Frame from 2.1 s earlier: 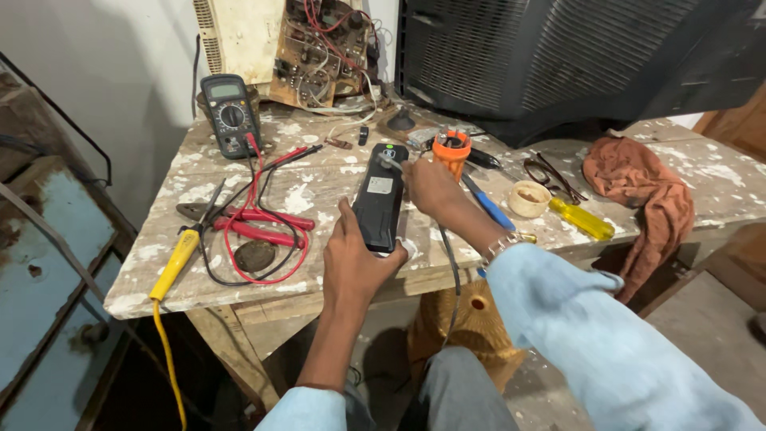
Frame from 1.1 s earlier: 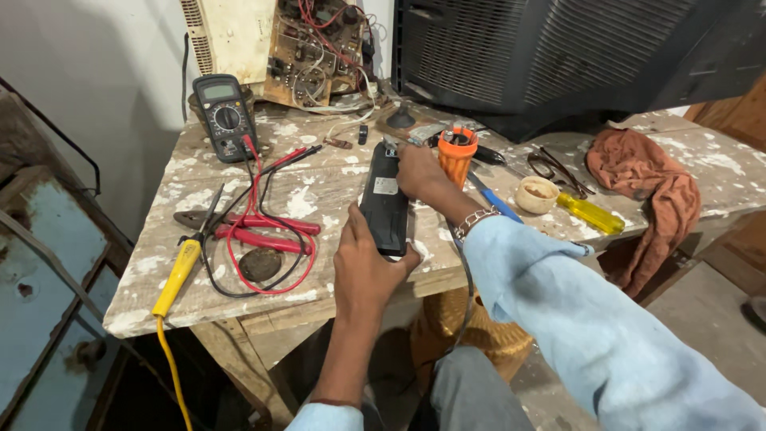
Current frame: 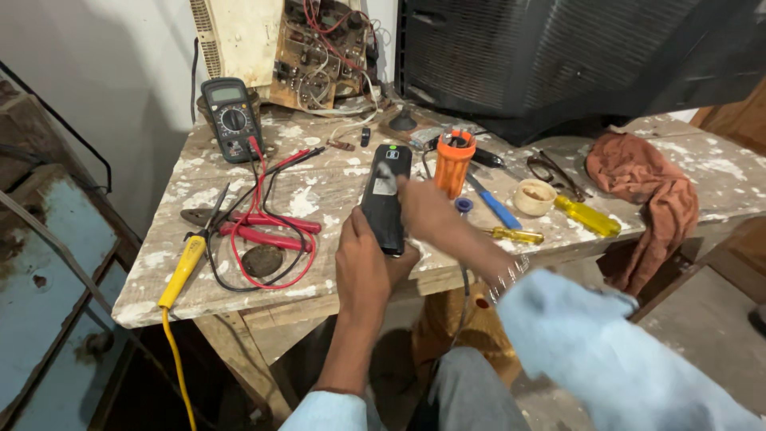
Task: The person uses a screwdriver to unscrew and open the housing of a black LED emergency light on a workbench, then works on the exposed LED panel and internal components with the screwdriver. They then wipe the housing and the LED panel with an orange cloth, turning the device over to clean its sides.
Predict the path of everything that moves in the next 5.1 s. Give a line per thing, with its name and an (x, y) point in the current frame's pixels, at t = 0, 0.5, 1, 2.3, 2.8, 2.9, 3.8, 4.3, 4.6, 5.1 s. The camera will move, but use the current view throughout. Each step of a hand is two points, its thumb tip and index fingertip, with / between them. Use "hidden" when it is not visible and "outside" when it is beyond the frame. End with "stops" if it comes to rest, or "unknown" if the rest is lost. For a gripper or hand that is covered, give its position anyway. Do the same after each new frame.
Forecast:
black and white LED emergency light: (385, 199) (381, 193) (380, 185) (368, 162) (367, 161) (368, 160) (384, 172) (372, 199) (369, 205) (372, 215)
grey toothbrush: (393, 181) (395, 170) (385, 204) (392, 195) (397, 191) (403, 167) (418, 162) (403, 171) (396, 172) (397, 178)
left hand: (406, 245)/(355, 207) (402, 234)/(358, 215) (387, 226)/(342, 209) (356, 219)/(348, 206) (344, 219)/(348, 207) (338, 213)/(350, 214) (338, 212)/(355, 188) (387, 248)/(383, 215) (378, 238)/(374, 226) (376, 235)/(377, 228)
right hand: (400, 193)/(400, 187) (397, 186)/(395, 181) (400, 227)/(392, 198) (431, 221)/(398, 187) (423, 214)/(406, 179) (429, 206)/(416, 163) (388, 202)/(388, 213) (383, 201)/(383, 213) (379, 206)/(379, 214) (379, 210)/(385, 222)

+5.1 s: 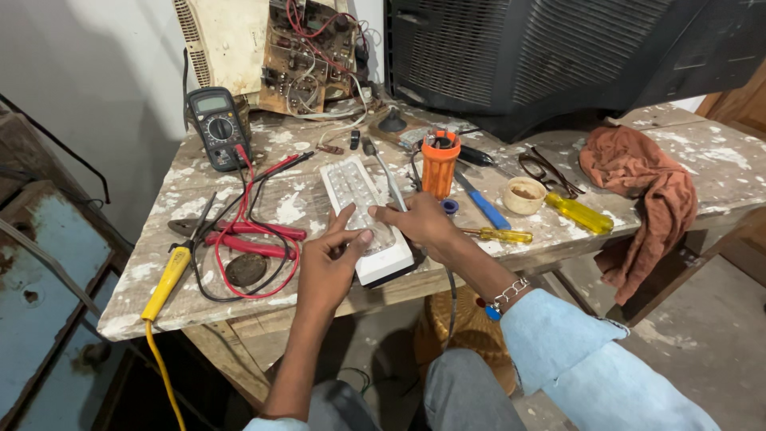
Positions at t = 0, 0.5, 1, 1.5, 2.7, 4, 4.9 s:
black and white LED emergency light: (365, 218) (368, 221) (368, 221) (368, 221) (370, 222) (374, 230) (375, 236)
grey toothbrush: (389, 180) (395, 186) (401, 203) (400, 207) (399, 210) (398, 217) (399, 225)
clear plastic film: (369, 230) (370, 229) (366, 218) (367, 218) (367, 216) (354, 189) (344, 182)
left hand: (369, 238)/(370, 231) (371, 235)/(376, 235) (362, 227)/(366, 220) (354, 224)/(359, 212) (345, 206)/(345, 198) (335, 162)/(331, 161) (326, 149)/(336, 161)
right hand: (372, 213)/(380, 224) (380, 217)/(387, 223) (385, 249)/(396, 224) (388, 249)/(397, 224) (386, 246)/(394, 226) (391, 256)/(401, 248) (396, 265)/(404, 251)

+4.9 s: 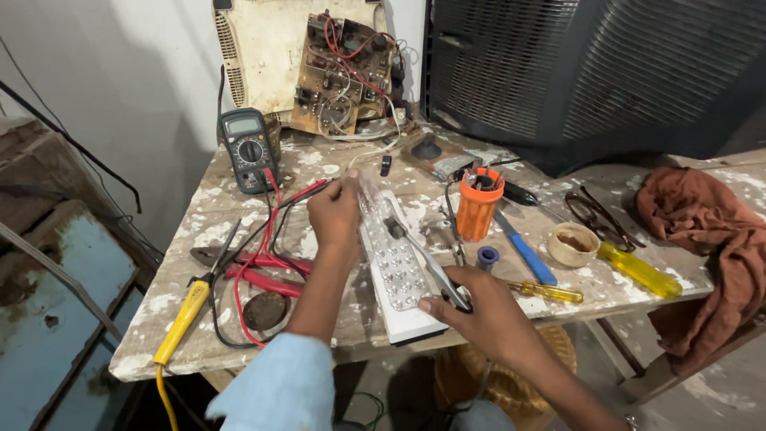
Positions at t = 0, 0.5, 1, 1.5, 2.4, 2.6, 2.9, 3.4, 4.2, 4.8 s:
grey toothbrush: (427, 260) (423, 244) (419, 255) (411, 264) (408, 266) (409, 266) (407, 262) (405, 265) (407, 265) (412, 258)
clear plastic film: (371, 206) (368, 224) (364, 209) (358, 205) (362, 202) (378, 209) (370, 192) (348, 174) (307, 165) (349, 180)
left hand: (355, 172)/(364, 183) (388, 253)/(346, 206) (383, 239)/(376, 232) (372, 217)/(363, 213) (365, 208)/(356, 210) (377, 236)/(379, 209) (364, 228)/(368, 218) (360, 198)/(353, 197) (313, 154)/(311, 164) (362, 183)/(360, 187)
right hand: (421, 304)/(431, 287) (412, 284)/(421, 265) (405, 303)/(428, 272) (403, 308)/(420, 280) (402, 310)/(416, 279) (403, 312)/(418, 282) (401, 310)/(415, 279) (399, 311)/(413, 281) (401, 310)/(415, 286) (401, 300)/(420, 265)

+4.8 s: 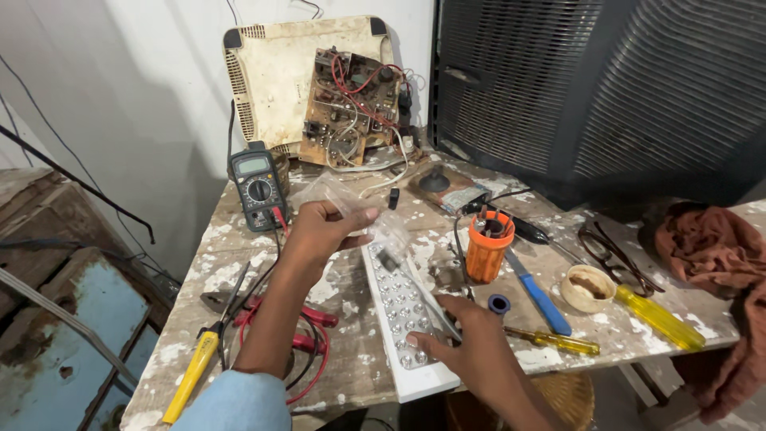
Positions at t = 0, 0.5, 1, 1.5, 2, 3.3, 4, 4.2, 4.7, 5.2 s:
grey toothbrush: (421, 292) (397, 242) (417, 197) (427, 190) (471, 175) (436, 289) (432, 323) (430, 307) (442, 320) (458, 366)
clear plastic film: (357, 212) (393, 249) (399, 228) (403, 241) (448, 244) (454, 311) (454, 308) (457, 297) (463, 315) (466, 325)
left hand: (370, 215)/(368, 218) (394, 284)/(406, 273) (404, 268)/(390, 240) (384, 239)/(383, 233) (402, 255)/(404, 241) (431, 375)/(396, 292) (438, 381)/(372, 295) (441, 379)/(370, 295) (446, 385)/(380, 293) (450, 387)/(381, 290)
right hand: (411, 337)/(430, 299) (377, 297)/(393, 213) (416, 239)/(411, 232) (422, 240)/(409, 225) (442, 219)/(448, 211) (465, 311)/(466, 298) (484, 326)/(454, 306) (480, 316)/(459, 295) (497, 320)/(464, 300) (502, 373)/(482, 353)

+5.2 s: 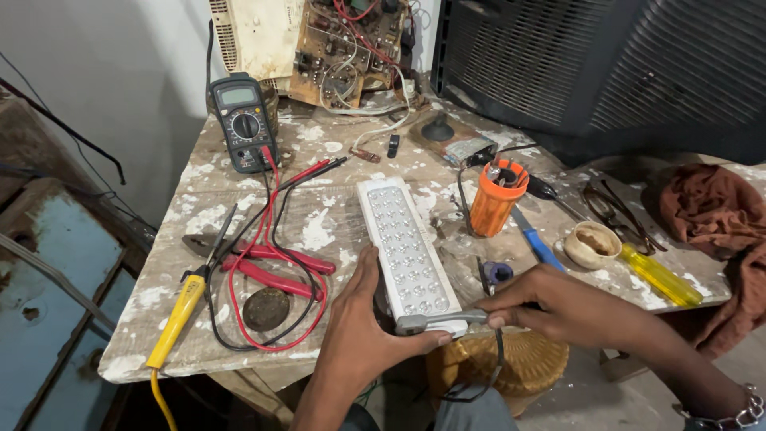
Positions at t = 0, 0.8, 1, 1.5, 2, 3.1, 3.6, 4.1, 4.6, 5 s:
black and white LED emergency light: (408, 257) (411, 258) (411, 257) (410, 257) (409, 258) (404, 256) (393, 252) stops
grey toothbrush: (449, 318) (437, 293) (423, 255) (438, 281) (445, 304) (409, 215) (424, 250) (398, 200) (382, 187) (391, 233)
clear plastic film: (459, 279) (464, 297) hidden hidden hidden hidden (432, 240) hidden hidden hidden
left hand: (442, 338)/(376, 242) (444, 336)/(373, 244) (444, 339)/(367, 243) (441, 336)/(369, 243) (442, 336)/(372, 244) (428, 336)/(372, 245) (424, 323)/(366, 246) (429, 284)/(348, 226) (441, 283)/(349, 222) (440, 277)/(358, 220)
right hand: (493, 326)/(472, 307) (483, 299)/(459, 282) (478, 266)/(456, 250) (494, 292)/(468, 271) (487, 315)/(473, 302) (431, 229)/(436, 228) (455, 261)/(449, 252) (417, 217)/(413, 219) (390, 198)/(397, 207) (413, 260)/(417, 260)

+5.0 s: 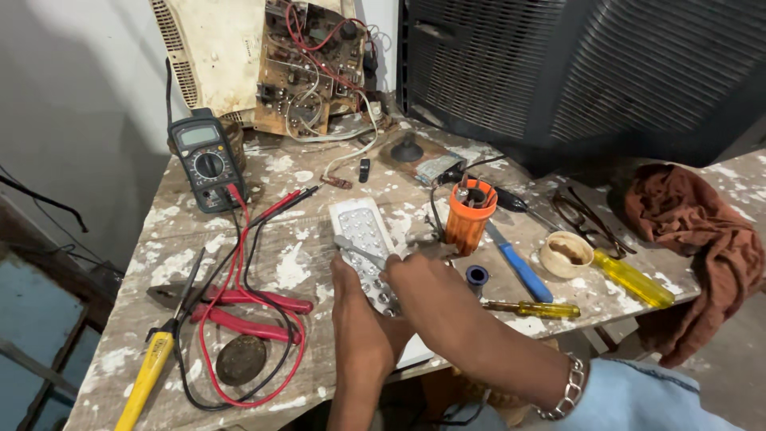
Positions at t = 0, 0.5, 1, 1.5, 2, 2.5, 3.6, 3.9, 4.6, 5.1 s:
grey toothbrush: (371, 257) (353, 222) (350, 211) (373, 243) (375, 245) (372, 201) (403, 245) (383, 209) (382, 212) (412, 273)
clear plastic film: hidden hidden hidden hidden hidden hidden (426, 251) (419, 299) (423, 308) (421, 293)
left hand: (425, 297)/(337, 248) (424, 306)/(356, 263) (429, 303)/(339, 250) (417, 295)/(352, 262) (419, 288)/(347, 248) (421, 291)/(332, 251) (351, 281)/(340, 257) (347, 283)/(340, 257) (344, 283)/(339, 256) (344, 285)/(333, 260)
right hand: (396, 283)/(400, 283) (366, 236)/(376, 240) (361, 225)/(370, 230) (387, 261)/(399, 269) (393, 268)/(399, 274) (390, 222)/(389, 226) (433, 280)/(429, 285) (398, 224)/(403, 231) (401, 229)/(400, 232) (434, 301)/(442, 314)

